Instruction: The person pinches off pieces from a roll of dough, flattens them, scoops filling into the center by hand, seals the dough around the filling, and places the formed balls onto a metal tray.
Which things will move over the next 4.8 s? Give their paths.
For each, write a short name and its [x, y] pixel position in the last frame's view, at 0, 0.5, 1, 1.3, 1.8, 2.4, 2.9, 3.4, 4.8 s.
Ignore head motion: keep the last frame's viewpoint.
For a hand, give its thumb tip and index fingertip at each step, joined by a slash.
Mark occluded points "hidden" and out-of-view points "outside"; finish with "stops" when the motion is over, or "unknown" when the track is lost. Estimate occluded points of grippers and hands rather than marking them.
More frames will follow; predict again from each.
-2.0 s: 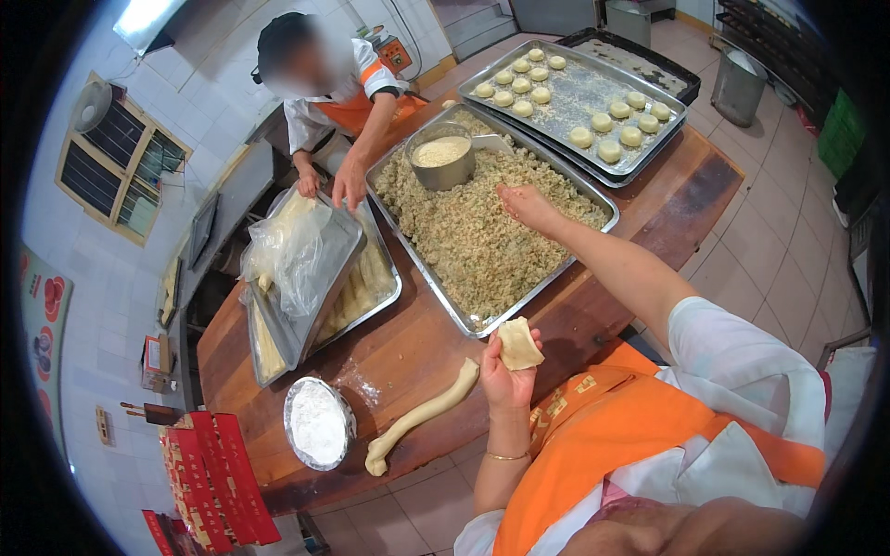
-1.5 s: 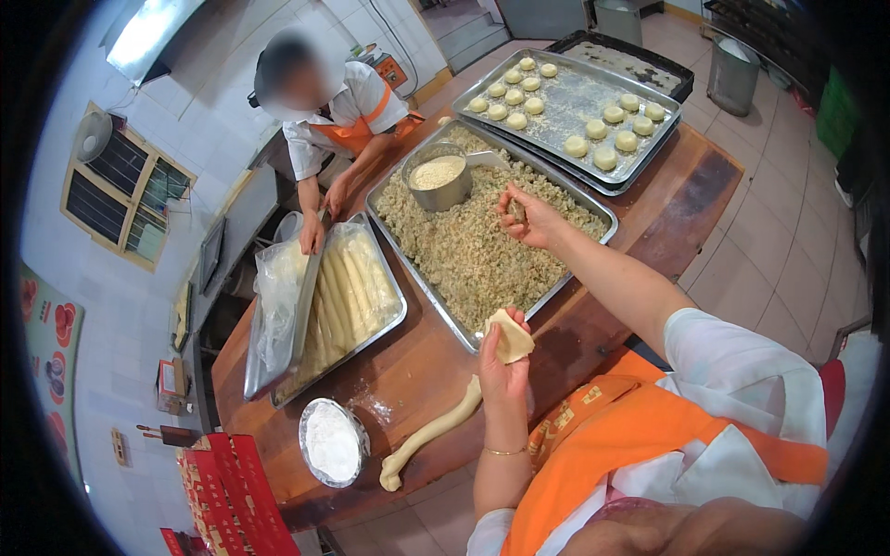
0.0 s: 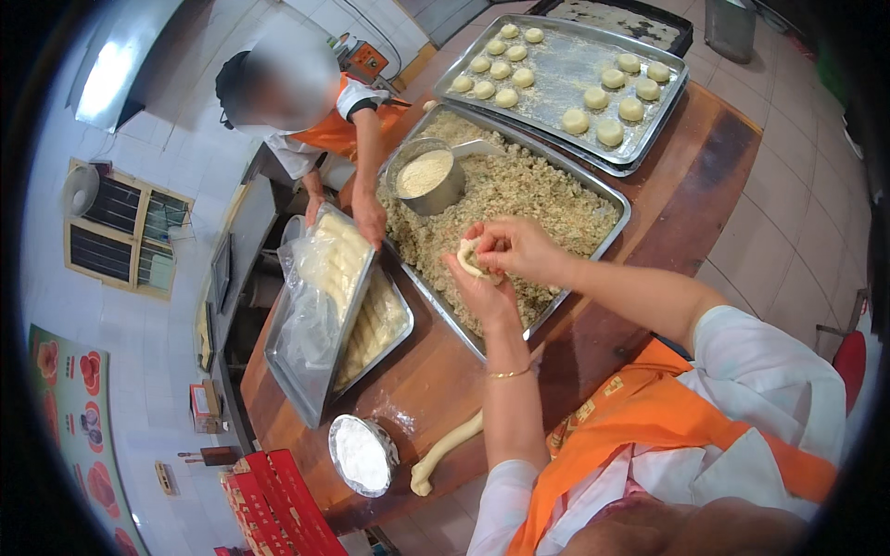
filled dough piece: [473, 257] [489, 263] [476, 254] [491, 267] [496, 274] [479, 278] [499, 278] [507, 277] [526, 273]
handful of crumbly filling: [476, 257] [476, 255] [476, 254] [477, 259] [478, 268] [479, 278] [492, 276] [508, 274] hidden
left hand: [444, 257]/[470, 230] [450, 256]/[471, 250] [442, 266]/[459, 240] [465, 261]/[477, 243] [466, 265]/[480, 253] [449, 265]/[463, 259] [466, 270]/[479, 256] [471, 278]/[489, 251] [486, 285]/[515, 263]
right hand: [484, 263]/[481, 254] [488, 269]/[468, 247] [492, 234]/[482, 217] [488, 270]/[469, 241] [496, 274]/[468, 249] [499, 248]/[480, 221] [498, 285]/[468, 259] [506, 315]/[475, 270] [498, 269]/[482, 274]

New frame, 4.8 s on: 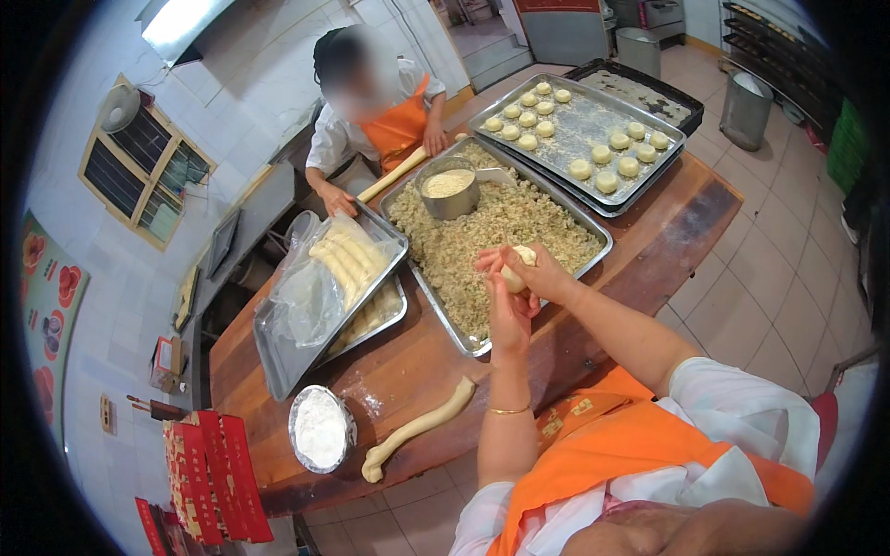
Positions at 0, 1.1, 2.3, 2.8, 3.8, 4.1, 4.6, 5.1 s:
filled dough piece: [516, 270] [507, 272] [511, 305] [514, 313] [493, 319] [490, 329] [490, 335] [497, 341]
small dough scrap: hidden hidden hidden hidden [513, 293] [512, 307] [510, 322] hidden
left hand: [481, 273]/[508, 261] [503, 263]/[509, 251] [504, 305]/[513, 284] [506, 314]/[509, 291] [482, 312]/[488, 295] [476, 325]/[490, 308] [461, 326]/[490, 313] [470, 332]/[501, 324]
right hand: [495, 259]/[479, 266] [478, 257]/[466, 273] [513, 269]/[474, 298] [518, 276]/[478, 311] [510, 302]/[514, 292] [515, 311]/[509, 303] [515, 326]/[512, 317] [518, 335]/[515, 325]

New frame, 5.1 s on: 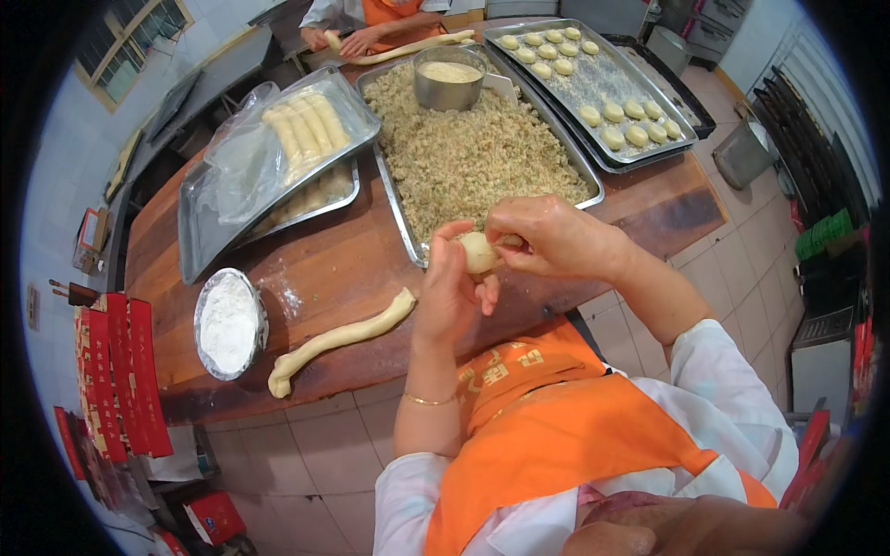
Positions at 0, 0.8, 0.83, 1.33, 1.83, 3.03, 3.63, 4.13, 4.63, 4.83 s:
filled dough piece: [477, 253] [496, 298] [493, 300] [462, 316] [467, 320] [457, 317] [448, 297] [544, 238] [584, 99] [566, 99]
left hand: [444, 234]/[481, 236] [508, 311]/[511, 276] [508, 314]/[509, 278] [473, 323]/[466, 300] [462, 267]/[438, 230] [440, 252]/[413, 226] [417, 287]/[450, 280] [486, 243]/[499, 235] [438, 254]/[445, 244] [428, 253]/[438, 246]
right hand: [505, 253]/[505, 240] [515, 293]/[512, 286] [513, 291]/[510, 285] [528, 288]/[515, 275] [558, 276]/[550, 268] [569, 284]/[562, 278] [522, 293]/[514, 276] [537, 259]/[532, 218] [574, 109]/[580, 89] [562, 111]/[562, 89]

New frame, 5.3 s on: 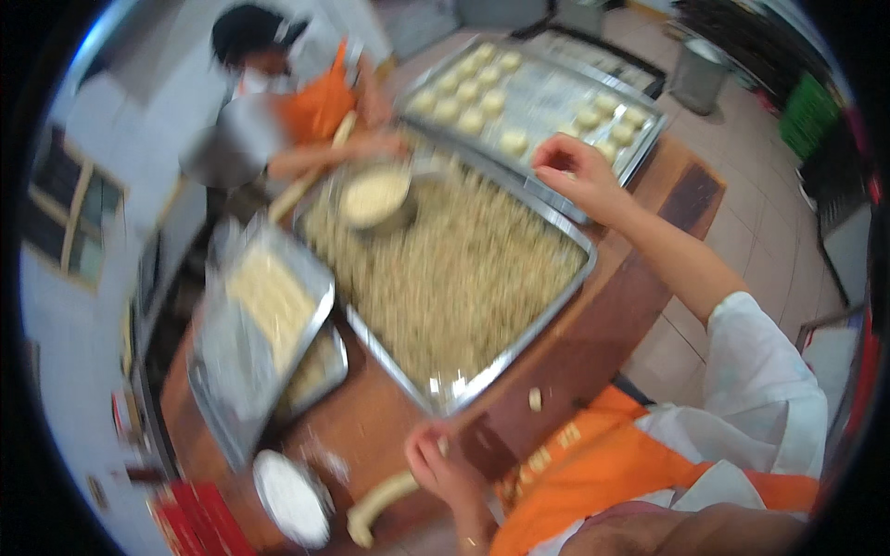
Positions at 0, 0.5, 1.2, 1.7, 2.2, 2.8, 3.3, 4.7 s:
long dough roll: [392, 491] [388, 479] [384, 484] [383, 482] [406, 477] [388, 487] stops
filled dough piece: hidden hidden hidden [443, 437] [482, 423] [482, 445] hidden [495, 437]
left hand: [426, 437]/[432, 429] [438, 466]/[418, 449] [440, 457]/[433, 450] [444, 457]/[416, 439] [477, 432]/[462, 427] [463, 442]/[463, 431] [494, 390]/[456, 366] [483, 444]/[477, 438]
right hand: [538, 173]/[538, 166] [462, 446]/[450, 438] [449, 453]/[447, 446] [467, 450]/[445, 437] [544, 399]/[526, 393] [496, 442]/[479, 443] [525, 388]/[504, 384] [547, 269]/[542, 243]

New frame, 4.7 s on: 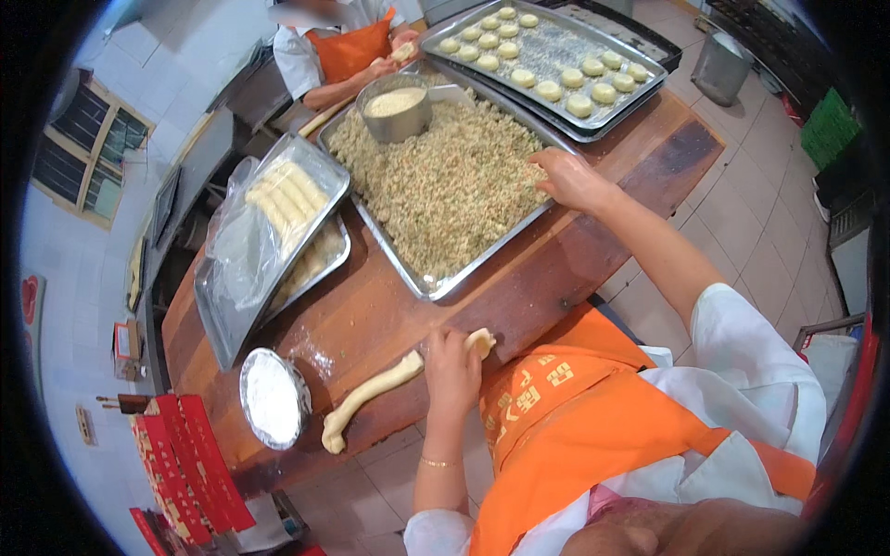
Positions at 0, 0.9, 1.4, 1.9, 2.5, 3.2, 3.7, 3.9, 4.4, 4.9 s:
filled dough piece: [480, 343] [491, 315] [474, 317] [473, 321] [475, 322] [454, 270] [481, 178] [481, 188] [473, 171] [473, 181]
handful of crumbly filling: hidden hidden hidden hidden hidden [505, 142] [485, 173] [483, 175] [480, 179] [477, 183]
left hand: [468, 349]/[462, 342] [479, 314]/[486, 291] [461, 315]/[469, 298] [460, 319]/[467, 301] [460, 320]/[466, 297] [447, 258]/[451, 248] [458, 173]/[472, 165] [460, 169]/[472, 164] [461, 156]/[473, 150] [439, 161]/[458, 167]
right hand: [538, 185]/[534, 162] [499, 191]/[510, 175] [502, 130]/[492, 144] [487, 132]/[484, 150] [501, 119]/[504, 147] [505, 112]/[507, 141] [487, 162]/[476, 137] [489, 181]/[475, 155] [487, 174]/[483, 162] [482, 165]/[472, 136]

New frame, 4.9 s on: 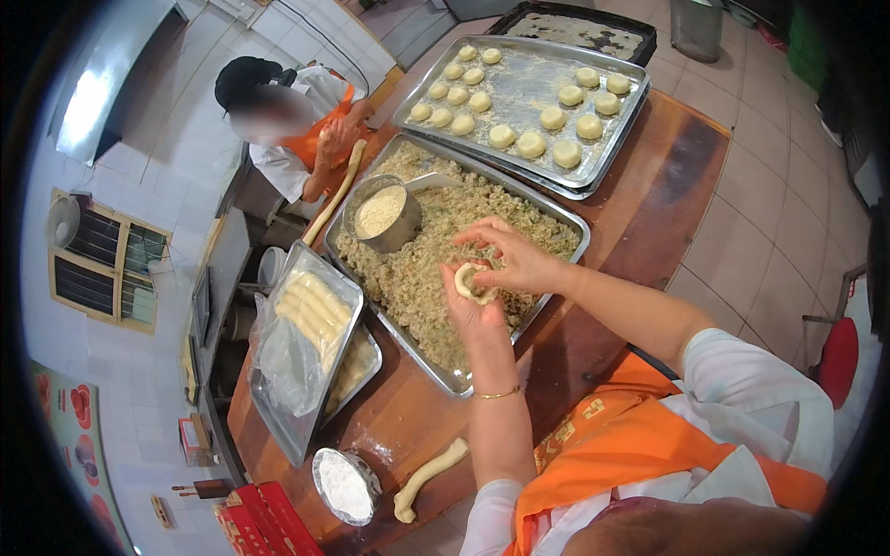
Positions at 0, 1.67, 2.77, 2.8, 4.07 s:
filled dough piece: [474, 282] [456, 280] [465, 342] [465, 341] [501, 360]
handful of crumbly filling: [478, 282] [457, 278] [467, 341] [467, 339] hidden
left hand: [438, 264]/[458, 265] [435, 272]/[446, 260] [429, 332]/[446, 304] [428, 336]/[445, 304] [470, 374]/[489, 326]
right hand: [477, 270]/[459, 241] [460, 268]/[458, 243] [478, 371]/[431, 334] [479, 373]/[432, 335] [473, 378]/[465, 375]

